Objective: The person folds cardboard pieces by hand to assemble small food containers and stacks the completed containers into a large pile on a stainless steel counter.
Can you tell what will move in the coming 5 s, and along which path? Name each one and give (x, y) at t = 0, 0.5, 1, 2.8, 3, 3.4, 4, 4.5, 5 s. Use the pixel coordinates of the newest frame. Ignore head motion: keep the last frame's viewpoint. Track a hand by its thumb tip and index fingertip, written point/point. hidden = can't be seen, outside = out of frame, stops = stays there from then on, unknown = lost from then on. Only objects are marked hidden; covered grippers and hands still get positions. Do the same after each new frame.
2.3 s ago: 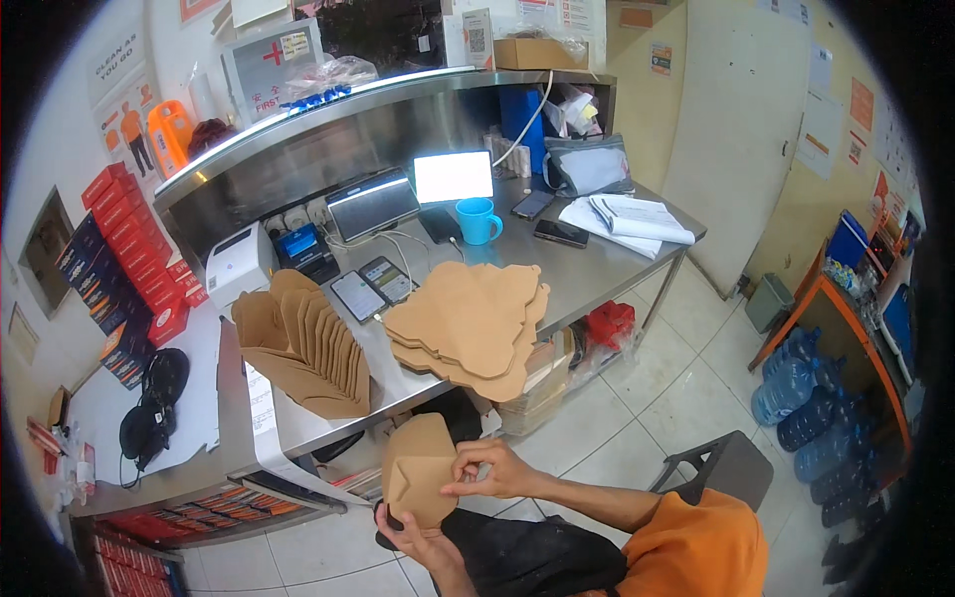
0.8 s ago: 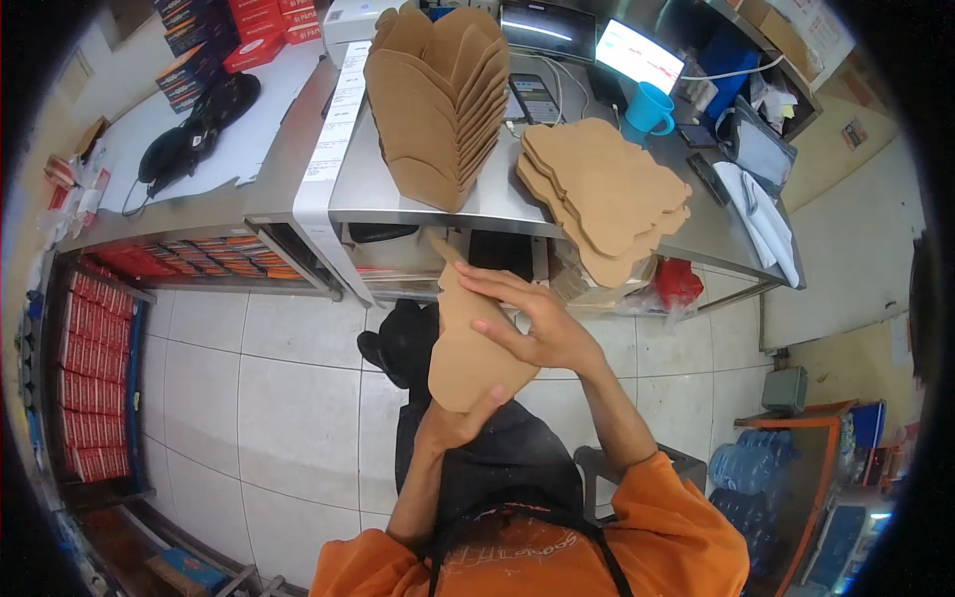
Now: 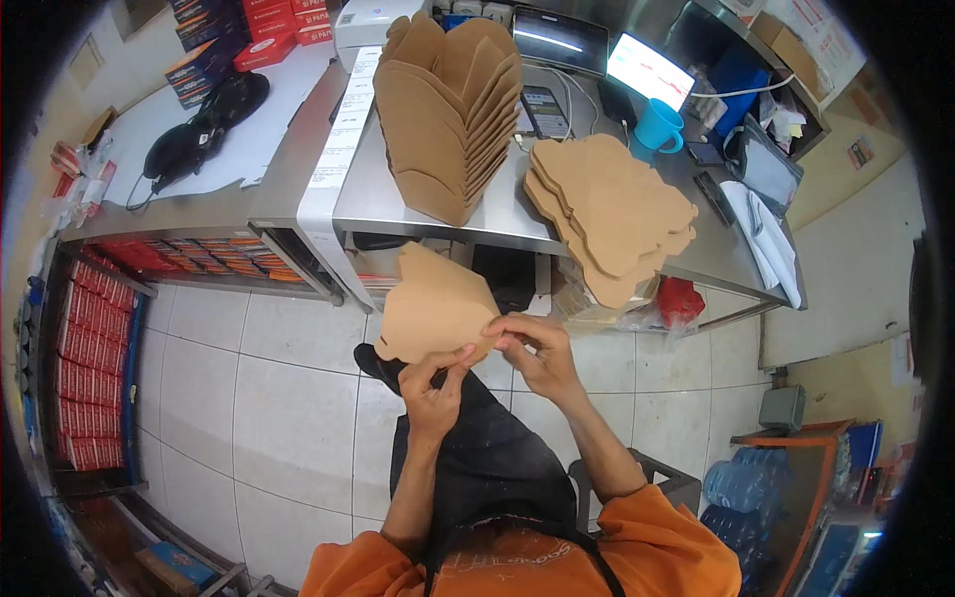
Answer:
brown cardboard food container: (436, 307) (449, 325) (445, 325) (441, 338) (439, 328) (438, 333) (447, 371) (477, 377) (480, 391)
left hand: (466, 358)/(461, 347) (424, 364)/(423, 328) (459, 389)/(463, 350) (445, 360)/(434, 339) (450, 384)/(454, 352) (441, 358)/(452, 347) (445, 371)/(462, 353) (462, 387)/(471, 360) (468, 388)/(474, 362)
right hand: (490, 344)/(488, 330) (496, 366)/(504, 355) (491, 349)/(495, 324) (496, 358)/(497, 354) (490, 358)/(502, 346) (490, 363)/(506, 349) (500, 386)/(485, 329) (474, 360)/(466, 334) (505, 355)/(492, 345)

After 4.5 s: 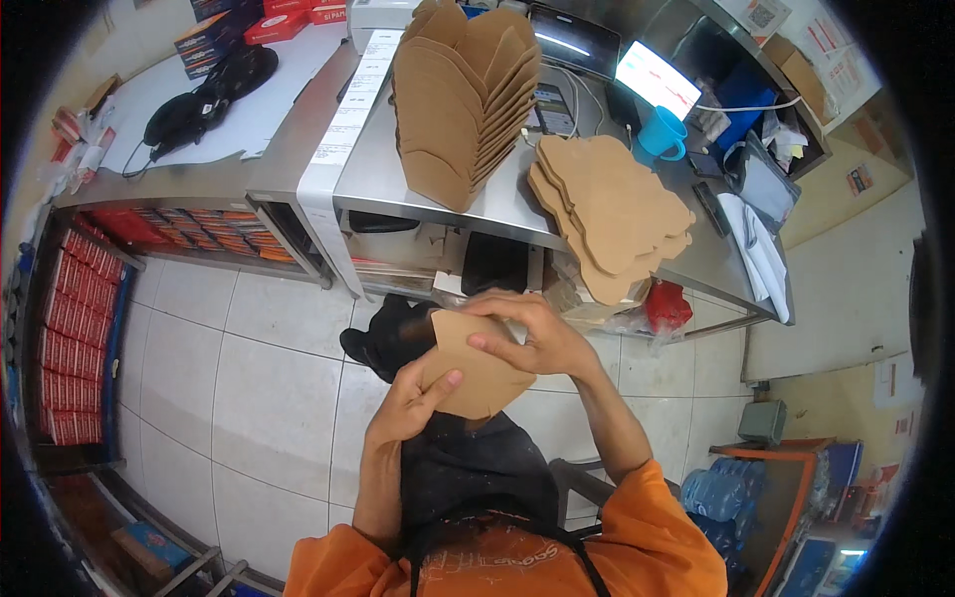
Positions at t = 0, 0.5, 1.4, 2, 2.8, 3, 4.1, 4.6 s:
brown cardboard food container: (475, 363) (476, 377) (490, 386) (479, 381) (457, 345) (413, 324) (396, 338) (413, 341)
stack of nested cardboard containers: (464, 104) (464, 104) (464, 104) (464, 104) (464, 104) (464, 104) (441, 224) (461, 261)
left hand: (459, 371)/(468, 346) (464, 373)/(471, 348) (482, 365)/(471, 365) (467, 357)/(456, 361) (421, 368)/(379, 308) (330, 358)/(353, 303) (312, 343)/(344, 304) (339, 329)/(356, 292)
right hand: (474, 345)/(467, 318) (504, 343)/(492, 331) (505, 367)/(495, 336) (524, 366)/(509, 352) (484, 375)/(468, 301) (406, 384)/(454, 280) (445, 291)/(490, 200) (456, 328)/(494, 269)

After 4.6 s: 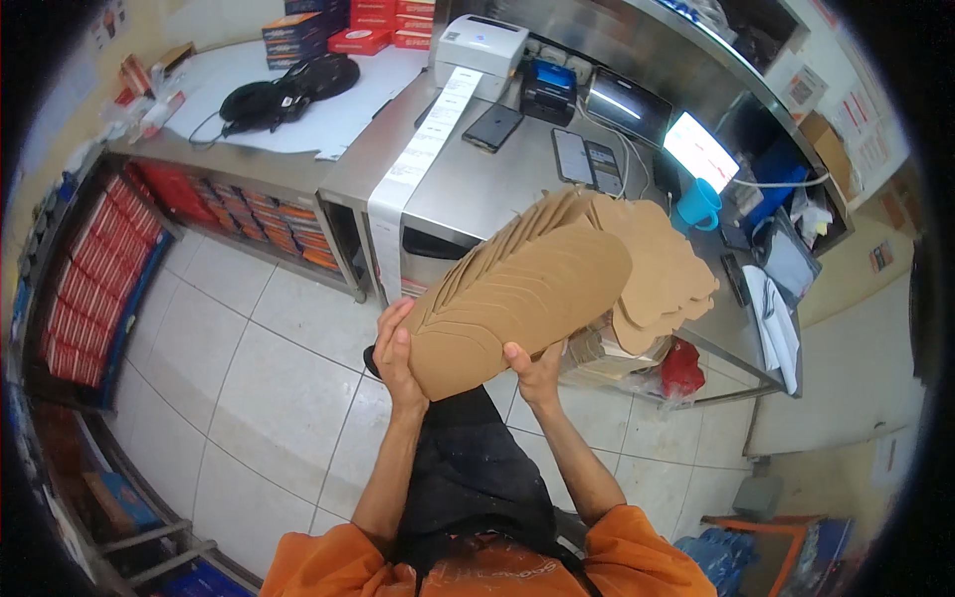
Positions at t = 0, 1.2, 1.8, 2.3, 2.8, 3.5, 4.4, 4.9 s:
brown cardboard food container: (455, 355) (508, 204) stops
stack of nested cardboard containers: (515, 290) (532, 140) stops
brown cardboard container blank: (660, 264) (660, 264) (660, 264) (660, 264) (663, 260) (597, 313) (541, 362) (520, 323)
left hand: (391, 330)/(409, 302) (472, 350)/(476, 337) (475, 368)/(465, 361) (475, 369)/(467, 364) (452, 351)/(454, 352) (448, 365)/(472, 301) (502, 391)/(475, 322) (497, 404)/(479, 358)
right hand: (498, 349)/(537, 304) (605, 245)/(623, 246) (608, 260)/(623, 249) (620, 267)/(633, 257) (628, 268)/(632, 260) (675, 312)/(671, 319) (549, 374)/(548, 356) (544, 374)/(551, 368)

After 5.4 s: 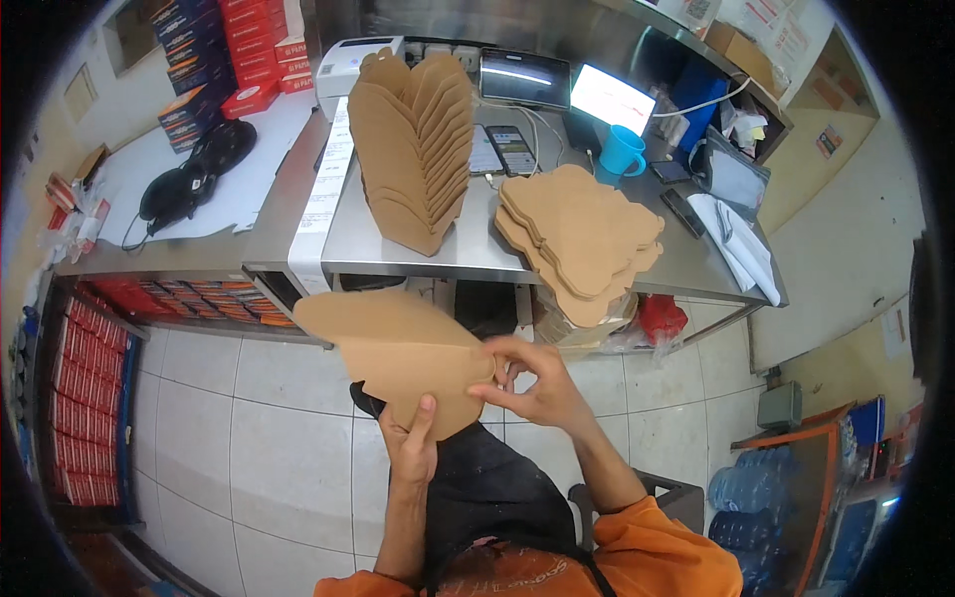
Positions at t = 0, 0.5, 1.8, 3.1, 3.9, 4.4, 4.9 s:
brown cardboard container blank: (413, 360) (456, 374) (448, 431) (430, 376) (423, 354) (405, 372) (407, 374)
left hand: (426, 398)/(421, 373) (456, 403)/(451, 368) (439, 413)/(447, 399) (421, 423)/(439, 394) (422, 407)/(414, 389) (417, 398)/(416, 375) (407, 400)/(419, 375)
right hand: (478, 392)/(483, 360) (490, 366)/(492, 306) (494, 405)/(468, 393) (496, 427)/(483, 401) (464, 390)/(464, 376) (462, 381)/(480, 375) (483, 388)/(480, 357)

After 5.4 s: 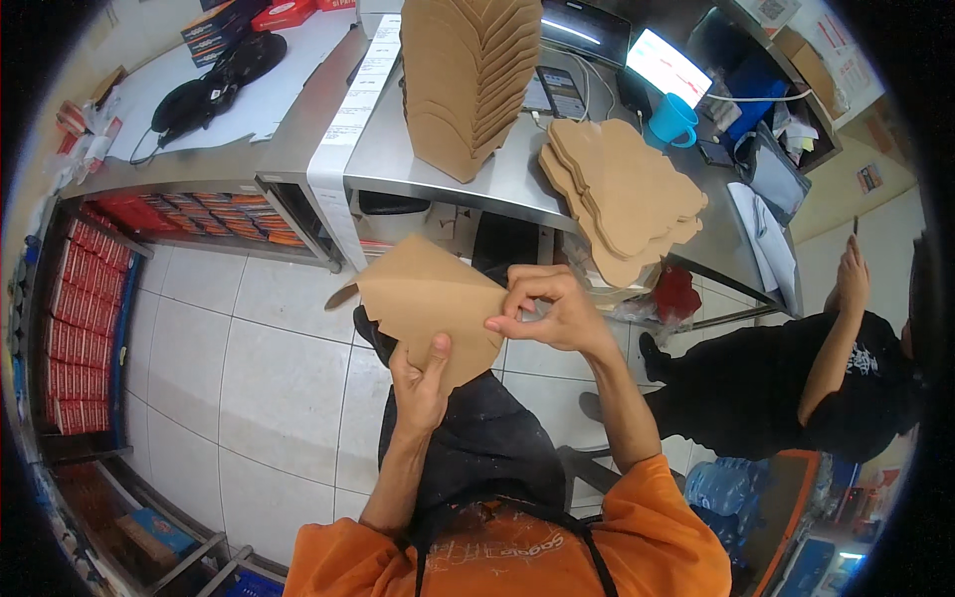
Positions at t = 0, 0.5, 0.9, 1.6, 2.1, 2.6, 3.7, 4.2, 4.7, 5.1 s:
stack of nested cardboard containers: (466, 81) (466, 81) (466, 81) (466, 81) (466, 81) (466, 81) (466, 81) (469, 65) (485, 166) (482, 197)
brown cardboard container blank: (430, 309) (437, 340) (459, 333) (473, 372) (471, 363) (466, 383) (386, 288) (355, 292) (378, 317) (387, 327)
left hand: (440, 334)/(442, 312) (445, 352)/(449, 317) (464, 350)/(458, 318) (448, 373)/(465, 339) (450, 339)/(471, 329) (447, 349)/(468, 340) (318, 327)/(340, 281) (285, 326)/(318, 286) (303, 330)/(337, 272) (312, 331)/(338, 269)
right hand: (493, 329)/(512, 320) (501, 350)/(486, 282) (484, 339)/(476, 275) (495, 322)/(486, 311) (518, 337)/(489, 325) (517, 364)/(502, 358) (390, 360)/(434, 240) (452, 121)/(550, 66) (487, 254)/(527, 158) (487, 243)/(549, 167)

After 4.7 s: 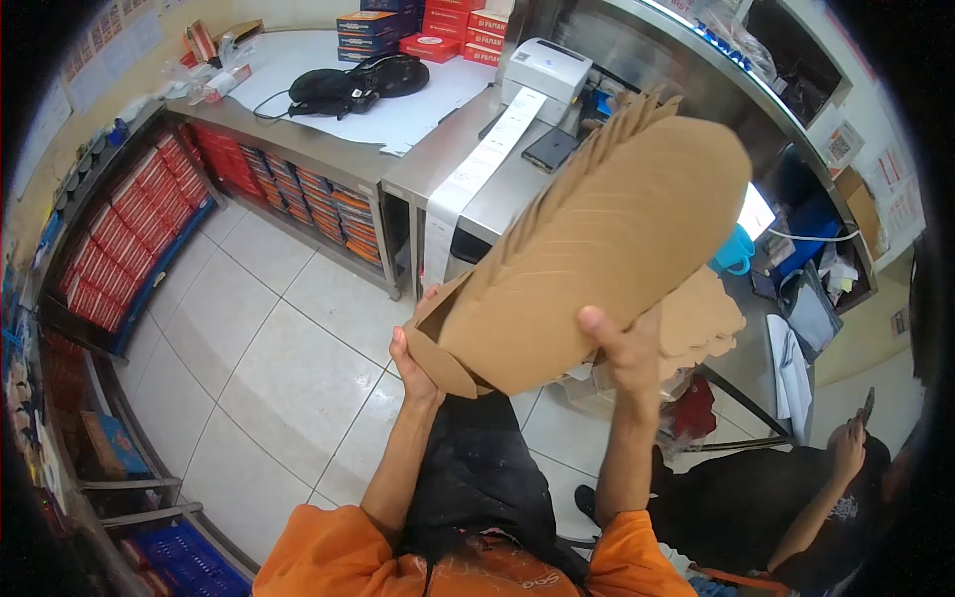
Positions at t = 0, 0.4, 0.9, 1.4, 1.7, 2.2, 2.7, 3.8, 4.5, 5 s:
stack of nested cardboard containers: (594, 246) (584, 269) (599, 290) (585, 304) (597, 305) (583, 292) (543, 265) (582, 157) stops
brown cardboard container blank: (448, 343) (465, 350) (477, 354) (484, 351) (484, 348) (491, 352) (511, 365) (550, 223) stops
brown cardboard container blank: (698, 316) (698, 316) (698, 316) (698, 316) (698, 316) (698, 316) (698, 316) (694, 290) (666, 329) (601, 354)
left hand: (391, 324)/(434, 291) (405, 327)/(438, 288) (410, 332)/(450, 303) (434, 335)/(449, 291) (433, 338)/(454, 288) (436, 313)/(471, 290) (506, 375)/(469, 299) (531, 354)/(520, 324) (498, 329)/(526, 295) (518, 399)/(535, 342)
right hand: (583, 309)/(624, 250) (583, 302)/(635, 261) (577, 340)/(609, 303) (554, 358)/(575, 326) (555, 367)/(571, 336) (554, 365)/(594, 299) (526, 384)/(548, 299) (648, 304)/(662, 285) (740, 338)/(739, 330) (587, 338)/(614, 312)

